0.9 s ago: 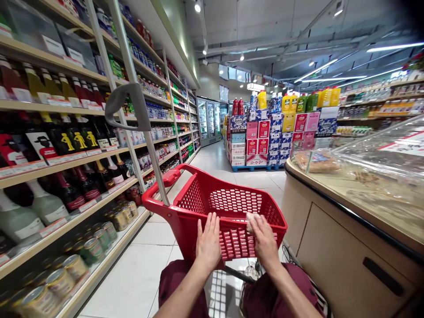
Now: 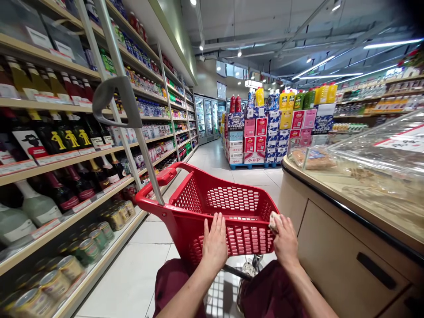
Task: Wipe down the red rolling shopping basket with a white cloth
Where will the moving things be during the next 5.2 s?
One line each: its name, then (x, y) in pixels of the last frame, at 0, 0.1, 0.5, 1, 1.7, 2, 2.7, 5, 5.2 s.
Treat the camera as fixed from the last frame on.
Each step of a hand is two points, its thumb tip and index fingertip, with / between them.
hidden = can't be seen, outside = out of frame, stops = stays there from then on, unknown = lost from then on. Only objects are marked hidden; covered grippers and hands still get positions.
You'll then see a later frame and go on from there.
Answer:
white cloth: (273, 221) (253, 219) (240, 219) (230, 218) (194, 220) (193, 216) (189, 215) (176, 218) (174, 218)
left hand: (223, 240)/(225, 218) (224, 240)/(225, 218) (218, 239)/(219, 218) (201, 234)/(202, 213) (175, 230)/(179, 209) (158, 231)/(167, 209) (166, 231)/(173, 210) unknown
right hand: (273, 232)/(266, 214) (264, 232)/(256, 214) (254, 230)/(244, 214) (241, 229)/(230, 214) (207, 228)/(196, 213) (202, 223)/(193, 210) (202, 224)/(192, 211) (188, 230)/(176, 220) (181, 225)/(169, 214)

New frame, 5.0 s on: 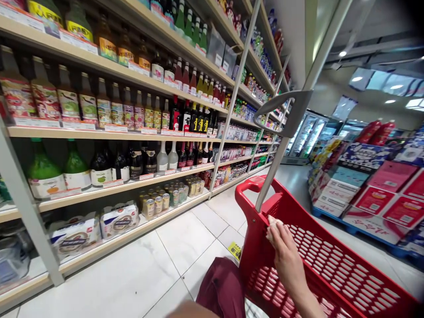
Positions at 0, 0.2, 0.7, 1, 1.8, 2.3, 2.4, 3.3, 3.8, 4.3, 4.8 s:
white cloth: (271, 225) (271, 225) (272, 150) (258, 190) (260, 182) (270, 164) (264, 180) (267, 219) (279, 252) (310, 276) (360, 303)
right hand: (281, 247)/(271, 227) (274, 236)/(267, 217) (276, 169)/(265, 157) (265, 194)/(251, 186) (270, 192)/(256, 181) (274, 188)/(261, 176) (269, 196)/(258, 184) (271, 247)/(261, 231) (289, 272)/(275, 254) (324, 304)/(309, 279) outside

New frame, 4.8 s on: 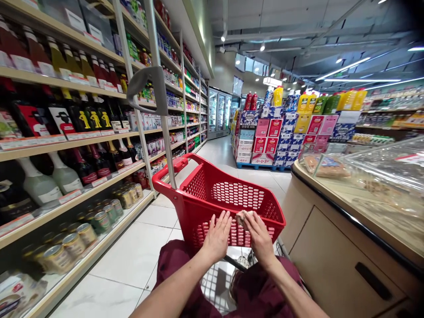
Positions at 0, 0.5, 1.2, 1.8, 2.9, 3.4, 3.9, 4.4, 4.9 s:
white cloth: (241, 218) (262, 234) (265, 225) (243, 223) (213, 218) (198, 208) (188, 229) (171, 206) (180, 191)
left hand: (224, 241)/(233, 221) (242, 243)/(253, 226) (242, 241)/(251, 224) (226, 238)/(234, 220) (201, 236)/(208, 215) (184, 234)/(189, 212) (172, 230)/(176, 208) (165, 225)/(165, 204) (165, 219)/(166, 197)
right hand: (250, 238)/(242, 226) (274, 247)/(265, 234) (274, 244)/(267, 231) (252, 239)/(244, 227) (223, 234)/(212, 224) (208, 228)/(198, 219) (197, 230)/(186, 223) (181, 218)/(169, 211) (183, 204)/(176, 194)

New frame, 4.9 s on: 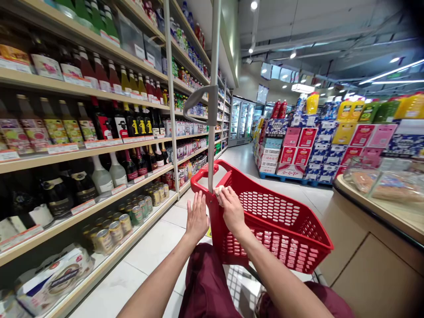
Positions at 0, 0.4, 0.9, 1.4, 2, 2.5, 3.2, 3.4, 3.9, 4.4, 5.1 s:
white cloth: (219, 193) (271, 220) (296, 225) (323, 235) (277, 219) (263, 216) (274, 221) (247, 210) (227, 202) (248, 210) (285, 222)
left hand: (204, 217)/(206, 197) (217, 215)/(221, 195) (241, 225)/(244, 207) (261, 236)/(266, 217) (255, 232)/(259, 214) (241, 226)/(245, 207) (226, 219)/(228, 199) (225, 218)/(227, 199) (212, 211)/(216, 194) (222, 214)/(226, 197) (243, 224)/(246, 207)
right hand: (221, 205)/(214, 195) (274, 228)/(263, 213) (299, 239)/(287, 219) (327, 253)/(316, 229) (293, 239)/(280, 219) (279, 235)/(265, 216) (279, 233)/(268, 214) (255, 223)/(247, 207) (232, 210)/(225, 198) (255, 222)/(245, 207) (297, 240)/(285, 221)

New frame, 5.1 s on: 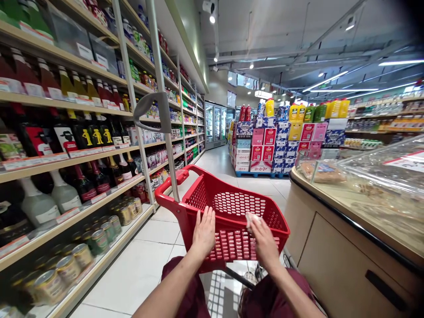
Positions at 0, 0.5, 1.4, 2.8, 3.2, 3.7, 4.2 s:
white cloth: (250, 220) (272, 224) (246, 220) (206, 212) (226, 216) (252, 221) (250, 221)
left hand: (212, 231)/(215, 212) (213, 231)/(217, 213) (196, 229)/(199, 209) (190, 225)/(193, 206) (204, 230)/(208, 211) (223, 235)/(225, 216) (214, 233)/(217, 213)
right hand: (261, 236)/(249, 219) (277, 240)/(268, 221) (255, 237)/(242, 219) (220, 228)/(208, 213) (239, 232)/(227, 217) (267, 240)/(256, 222) (260, 238)/(249, 219)

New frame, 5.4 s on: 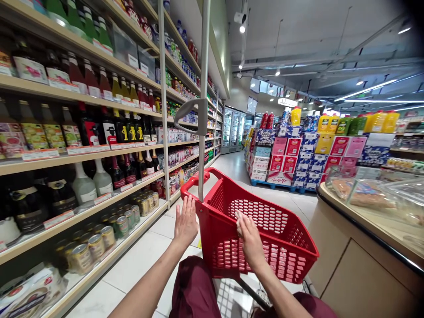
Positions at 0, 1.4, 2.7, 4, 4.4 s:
white cloth: (239, 218) (275, 229) (212, 207) (191, 184) (194, 200)
left hand: (194, 220)/(195, 200) (231, 234)/(235, 216) (202, 224)/(208, 205) (176, 211)/(179, 191) (177, 211)/(181, 192)
right hand: (239, 228)/(233, 214) (289, 249)/(277, 229) (221, 221)/(213, 207) (196, 193)/(185, 187) (201, 211)/(191, 206)

